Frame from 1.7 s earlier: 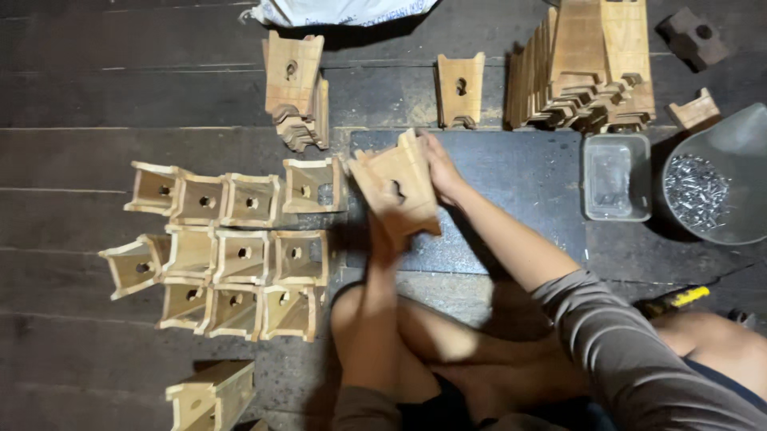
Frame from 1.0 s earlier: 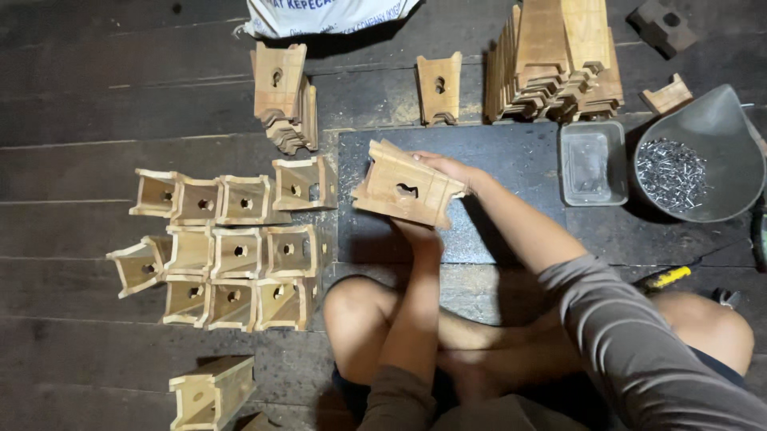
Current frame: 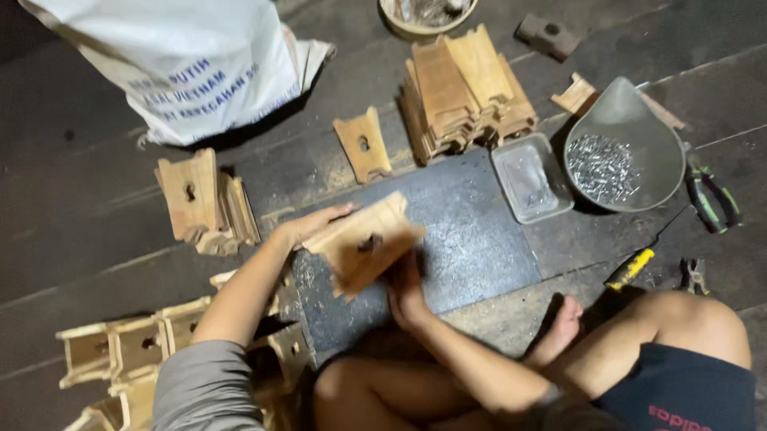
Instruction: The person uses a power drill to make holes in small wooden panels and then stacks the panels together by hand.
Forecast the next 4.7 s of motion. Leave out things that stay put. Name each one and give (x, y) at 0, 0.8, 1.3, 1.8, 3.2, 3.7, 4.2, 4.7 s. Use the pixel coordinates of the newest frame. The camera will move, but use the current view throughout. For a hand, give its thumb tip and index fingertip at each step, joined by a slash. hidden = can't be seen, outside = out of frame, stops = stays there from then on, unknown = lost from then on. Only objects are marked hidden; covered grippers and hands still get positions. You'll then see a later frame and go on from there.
stack of wooden panels with cut-outs: (366, 243) (310, 198) (306, 131) (308, 117) (315, 138) stops
left hand: (350, 196)/(359, 202) (292, 176)/(319, 176) (271, 131)/(302, 130) (275, 124)/(303, 118) (283, 152)/(298, 145) (283, 155)/(296, 149) (289, 204)/(304, 197) (148, 209)/(186, 216)
right hand: (417, 245)/(395, 233) (339, 223)/(335, 230) (328, 132)/(317, 139) (334, 109)/(325, 120) (364, 132)/(376, 122) (358, 120)/(361, 107) (385, 161)/(385, 138) (225, 180)/(240, 179)

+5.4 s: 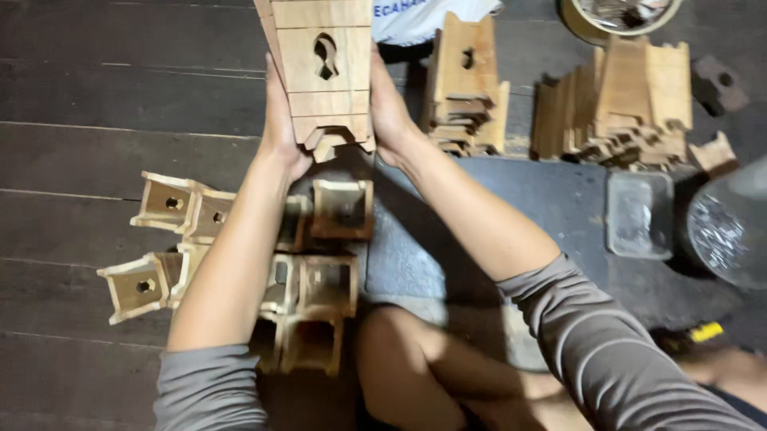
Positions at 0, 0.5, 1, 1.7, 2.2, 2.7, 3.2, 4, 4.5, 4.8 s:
stack of pencil-marked wooden panels: (324, 78) (558, 209) (600, 204) stops
pale wooden panel: (326, 57) (566, 194) (611, 186) (623, 198) (538, 263) (502, 277) (494, 264) stops
red power drill: hidden outside outside outside outside outside (656, 361) (601, 328) (585, 321) (569, 318)
left hand: (271, 56)/(332, 42) (552, 199)/(561, 196) (589, 191)/(579, 191) (597, 203)/(657, 186) (545, 303)/(522, 230) (512, 300)/(472, 276) (499, 289)/(462, 261) (513, 290)/(459, 261) (521, 287)/(458, 260) (526, 287)/(459, 260)
right hand: (376, 93)/(372, 96) (573, 199)/(550, 189) (616, 194)/(596, 186) outside outside outside (666, 403)/(711, 359) (623, 359)/(647, 311) (601, 357)/(607, 288) (590, 357)/(585, 287)

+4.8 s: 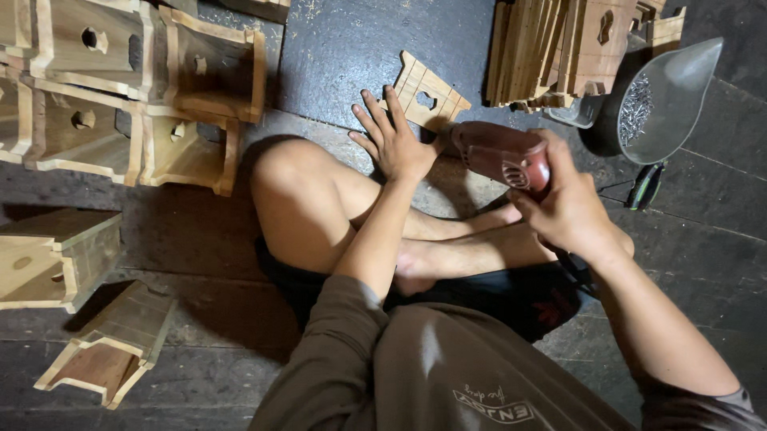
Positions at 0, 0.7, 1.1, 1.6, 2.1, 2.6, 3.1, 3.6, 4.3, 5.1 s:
pale wooden panel: (428, 98) (422, 93) (421, 87) (419, 84) (425, 87) (427, 94) (426, 91) (345, 123) (419, 97) (419, 96)
red power drill: (501, 156) (499, 145) (464, 131) (449, 126) (480, 142) (490, 146) (474, 145) (576, 176) (523, 173) (487, 164)
left hand: (451, 134)/(386, 89) (420, 141)/(380, 90) (401, 120)/(383, 95) (420, 123)/(385, 91) (419, 120)/(382, 90) (417, 124)/(386, 89) (423, 138)/(384, 88) (429, 103)/(374, 60) (418, 135)/(398, 83) (421, 141)/(396, 83)
right hand: (508, 197)/(528, 123) (518, 186)/(549, 115) (487, 163)/(509, 98) (477, 170)/(486, 91) (503, 179)/(526, 104) (508, 181)/(530, 115) (494, 183)/(507, 106) (576, 209)/(626, 148) (526, 202)/(560, 151) (498, 201)/(528, 131)

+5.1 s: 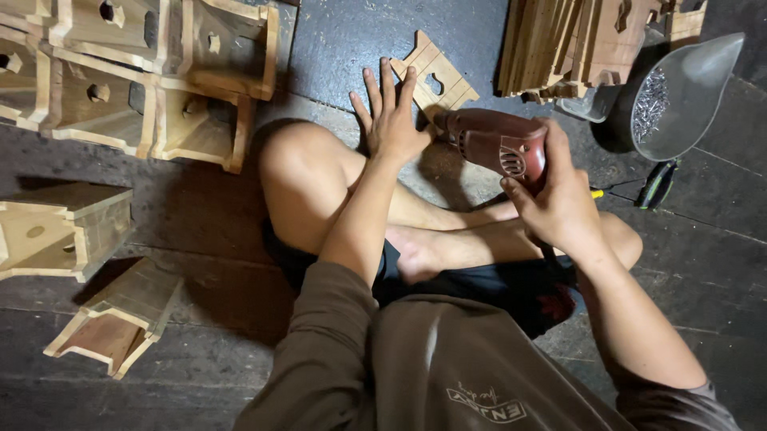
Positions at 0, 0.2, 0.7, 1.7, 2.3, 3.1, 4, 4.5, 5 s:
pale wooden panel: (433, 81) (434, 81) (431, 75) (424, 73) (423, 79) (431, 78) (430, 73) (436, 88) (428, 101)
red power drill: (500, 144) (489, 137) (503, 124) (465, 80) (490, 95) (494, 125) (476, 112) (593, 165) (576, 180)
left hand: (432, 127)/(410, 67) (427, 131)/(411, 69) (430, 119)/(404, 61) (402, 106)/(396, 54) (409, 108)/(387, 52) (412, 109)/(395, 57) (421, 119)/(395, 55) (425, 119)/(394, 60) (428, 114)/(396, 63)
right hand: (509, 185)/(543, 114) (502, 180)/(524, 109) (516, 170)/(543, 97) (479, 135)/(497, 41) (499, 139)/(529, 64) (503, 163)/(538, 98) (488, 157)/(511, 78) (594, 209)/(653, 163) (577, 214)/(620, 168)

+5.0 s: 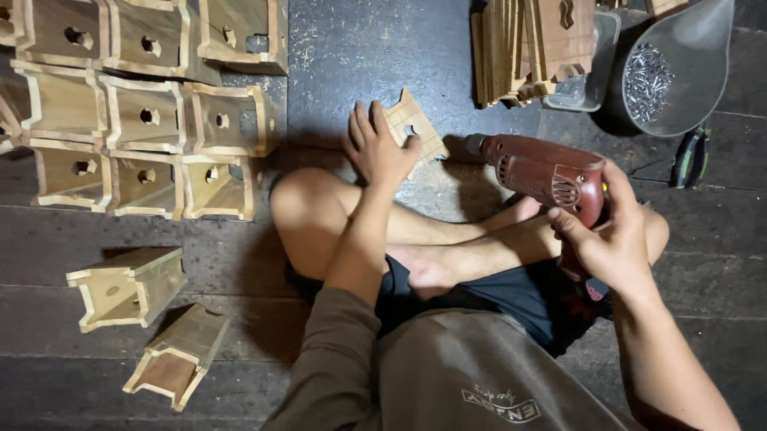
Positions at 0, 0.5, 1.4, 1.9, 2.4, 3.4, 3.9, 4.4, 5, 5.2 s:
pale wooden panel: (413, 129) (417, 125) (346, 49) (343, 60) stops
reddish-brown wooden panel: (564, 24) (564, 24) (564, 24) (570, 39) (452, 103) (437, 119) stops
red power drill: (548, 176) (554, 180) (552, 202) (552, 223) (575, 222) (533, 190) (517, 173) (515, 174) (489, 163) (482, 162)
left hand: (415, 141)/(377, 104) (433, 133)/(383, 98) (375, 75)/(359, 15) (520, 62)/(599, 34) (443, 127)/(473, 105) (433, 143)/(445, 116) (443, 151)/(412, 112) stops
right hand: (555, 208)/(588, 156) (559, 215)/(596, 166) (553, 233)/(592, 190) (554, 255)/(589, 217) (568, 251)/(616, 214) (535, 221)/(574, 176) (521, 207)/(555, 162) (517, 205)/(550, 159) (495, 200)/(513, 134) (488, 199)/(505, 135)

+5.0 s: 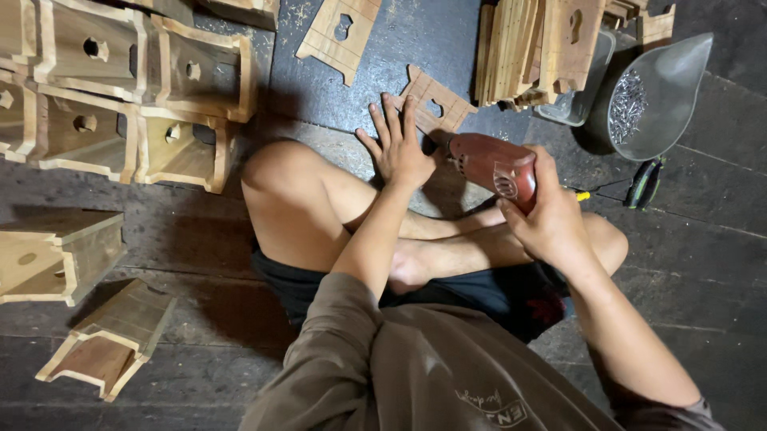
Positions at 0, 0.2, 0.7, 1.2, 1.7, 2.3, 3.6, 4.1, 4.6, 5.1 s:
reddish-brown wooden panel: (434, 105) (434, 104) (425, 99) (422, 91) (423, 88) (425, 96) (430, 99) (448, 106) (414, 113) (431, 98)
red power drill: (493, 166) (487, 165) (506, 141) (468, 129) (463, 121) (493, 133) (478, 140) (551, 182) (533, 182) (509, 168)
left hand: (439, 148)/(407, 99) (440, 148)/(408, 100) (400, 118)/(384, 90) (405, 113)/(389, 95) (418, 127)/(390, 93) (420, 131)/(392, 90) (433, 139)/(393, 89) (433, 133)/(449, 86) (388, 130)/(400, 82) (419, 129)/(411, 87)
right hand: (493, 205)/(521, 140) (488, 204)/(514, 140) (511, 175)/(548, 111) (477, 161)/(506, 92) (467, 160)/(490, 90) (496, 172)/(526, 98) (484, 178)/(508, 111) (546, 222)/(602, 182) (520, 220)/(576, 171) (515, 209)/(554, 171)

